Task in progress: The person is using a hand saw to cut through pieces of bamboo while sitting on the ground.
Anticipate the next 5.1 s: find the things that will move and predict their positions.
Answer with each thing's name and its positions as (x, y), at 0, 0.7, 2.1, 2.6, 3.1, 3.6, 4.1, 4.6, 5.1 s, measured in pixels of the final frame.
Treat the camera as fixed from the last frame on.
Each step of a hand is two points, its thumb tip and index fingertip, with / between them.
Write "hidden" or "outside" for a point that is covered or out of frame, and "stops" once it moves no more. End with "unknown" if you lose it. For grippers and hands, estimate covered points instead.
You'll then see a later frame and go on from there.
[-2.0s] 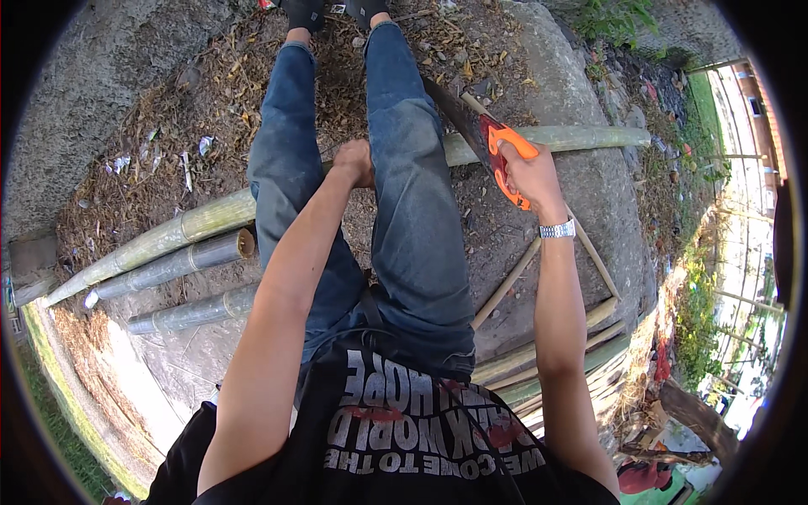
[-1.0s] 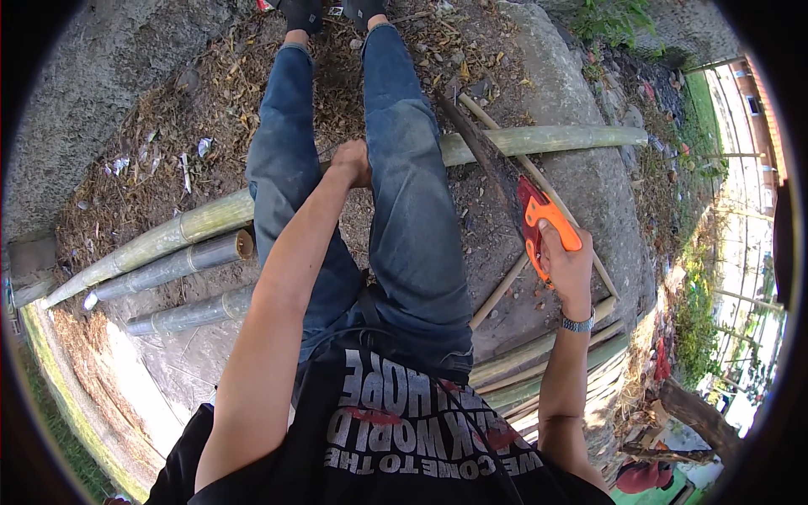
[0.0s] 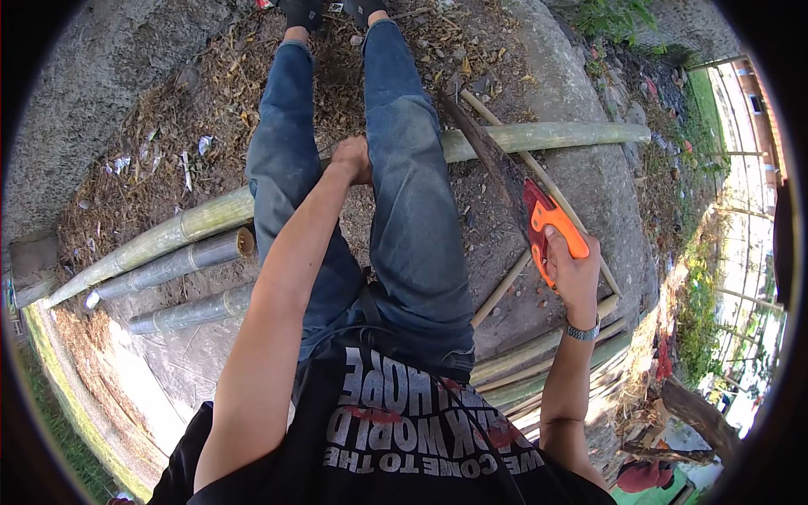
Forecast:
hand saw with orange handle: (519, 196) (517, 191) (495, 142) (497, 149) (515, 200) (526, 227) (511, 199) (474, 135) (470, 134)
right hand: (550, 226)/(545, 240) (546, 224)/(542, 236) (523, 142)/(525, 159) (532, 160)/(532, 177) (544, 230)/(539, 244) (551, 270)/(546, 271) (536, 240)/(534, 244) (498, 153)/(502, 164) (492, 155)/(496, 161)

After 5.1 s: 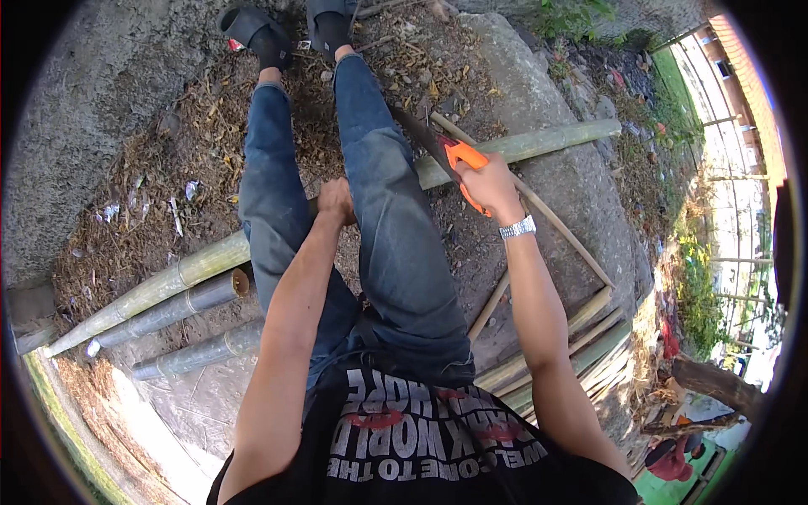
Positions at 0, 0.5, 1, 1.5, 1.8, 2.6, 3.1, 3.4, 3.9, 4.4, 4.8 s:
hand saw with orange handle: (442, 151) (456, 171) (477, 227) (480, 228) (447, 166) (489, 229) (483, 236) (434, 150) (441, 154) (451, 164) (475, 165)
right hand: (465, 168)/(470, 174) (485, 215)/(487, 217) (503, 269)/(502, 268) (494, 277)/(492, 272) (473, 213)/(478, 216) (509, 288)/(508, 285) (500, 284)/(496, 279) (455, 198)/(462, 203) (458, 211)/(464, 214) (476, 215)/(478, 219) (507, 210)/(505, 201)

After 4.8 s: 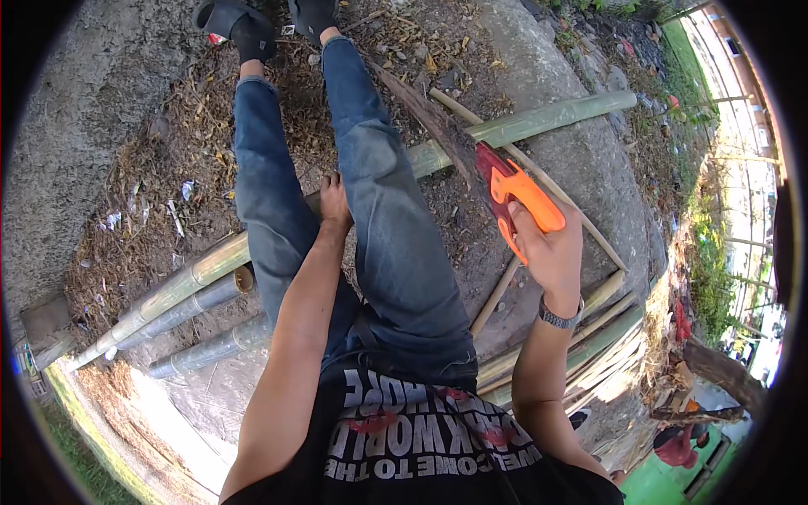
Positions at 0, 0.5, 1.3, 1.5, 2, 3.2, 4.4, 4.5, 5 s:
hand saw with orange handle: (475, 158) (469, 196) (438, 134) (446, 136) (438, 110) (529, 148) (499, 144) (495, 138) (496, 155)
long green bamboo pole: (423, 159) (424, 154) (417, 151) (420, 155) (414, 143) (417, 164) (426, 163) (420, 159) (426, 147)
left hand: (355, 189)/(349, 177) (352, 189)/(345, 182) (352, 185)/(340, 170) (358, 189)/(348, 172) (353, 173)/(343, 157) (365, 183)/(362, 175) (361, 190)/(343, 168) (345, 193)/(334, 168) (352, 191)/(333, 174)
right hand: (510, 207)/(509, 196) (483, 253)/(483, 248) (456, 180)/(460, 176) (464, 175)/(467, 175) (448, 119)/(458, 128) (556, 224)/(557, 222) (443, 182)/(458, 175) (439, 177)/(454, 169) (512, 200)/(509, 199)

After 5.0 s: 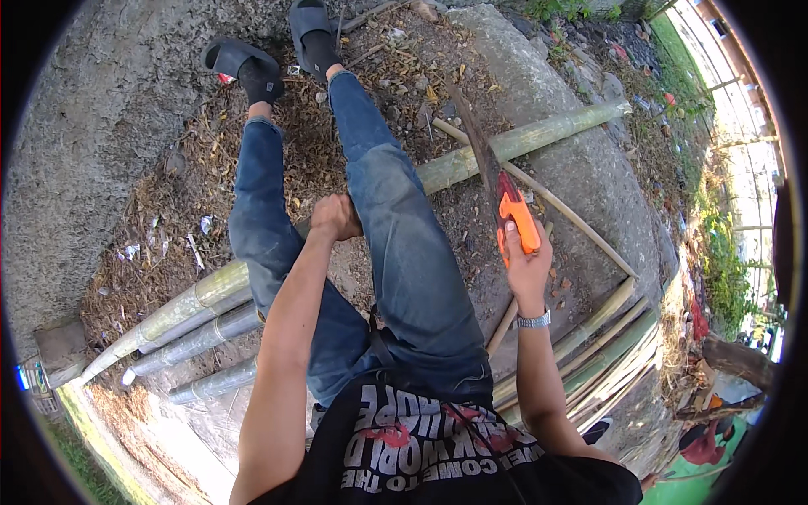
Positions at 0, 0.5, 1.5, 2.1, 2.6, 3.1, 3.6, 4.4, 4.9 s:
hand saw with orange handle: (496, 179) (480, 212) (447, 167) (497, 236) (490, 223) (479, 214) (448, 169) (499, 255) (442, 165)
right hand: (513, 221)/(511, 220) (507, 259)/(511, 263) (478, 179)/(481, 190) (531, 286)/(528, 284) (517, 263)/(516, 268) (503, 256)/(505, 263) (477, 188)/(482, 203) (518, 301)/(519, 305) (470, 202)/(474, 203)

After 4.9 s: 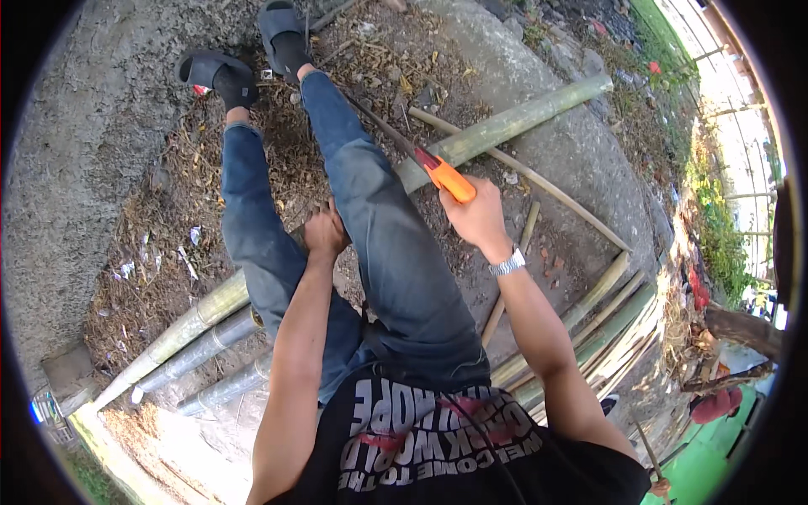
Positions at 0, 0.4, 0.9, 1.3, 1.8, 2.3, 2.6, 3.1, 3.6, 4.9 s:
hand saw with orange handle: (414, 151) (440, 171) (418, 144) (451, 191) (451, 194) (441, 195) (454, 177) (430, 167) (420, 96) (497, 239)
long green bamboo pole: (409, 174) (410, 173) (410, 172) (410, 170) (408, 166) (409, 166) (404, 167) (404, 173) (404, 173) (401, 156)
left hand: (342, 229)/(331, 212) (336, 214)/(327, 198) (343, 213)/(330, 196) (341, 211)/(327, 193) (344, 215)/(326, 192) (338, 213)/(325, 196) (346, 218)/(322, 195) (344, 222)/(325, 201) (331, 214)/(325, 198) (338, 205)/(323, 191)
right hand: (446, 186)/(451, 186) (471, 209)/(474, 224) (440, 160)/(452, 175) (476, 232)/(477, 236) (472, 241)/(474, 249) (453, 244)/(456, 244) (488, 202)/(487, 217) (458, 196)/(464, 206) (452, 91)/(466, 109) (499, 305)/(506, 310)

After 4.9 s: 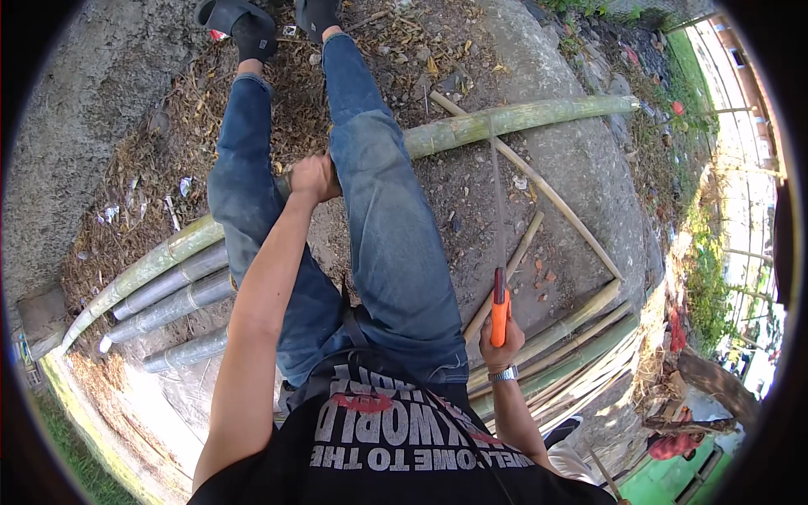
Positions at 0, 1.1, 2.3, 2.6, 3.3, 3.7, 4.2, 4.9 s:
hand saw with orange handle: (500, 246) (450, 155) (466, 194) (446, 147) (448, 168) (460, 202) (478, 257) (454, 202)
right hand: (489, 313)/(496, 320) (471, 201)/(472, 199) (485, 239)/(481, 238) (474, 190)/(470, 199) (470, 216)/(467, 222) (470, 254)/(475, 262) (489, 307)/(486, 301) (462, 261)/(462, 260)

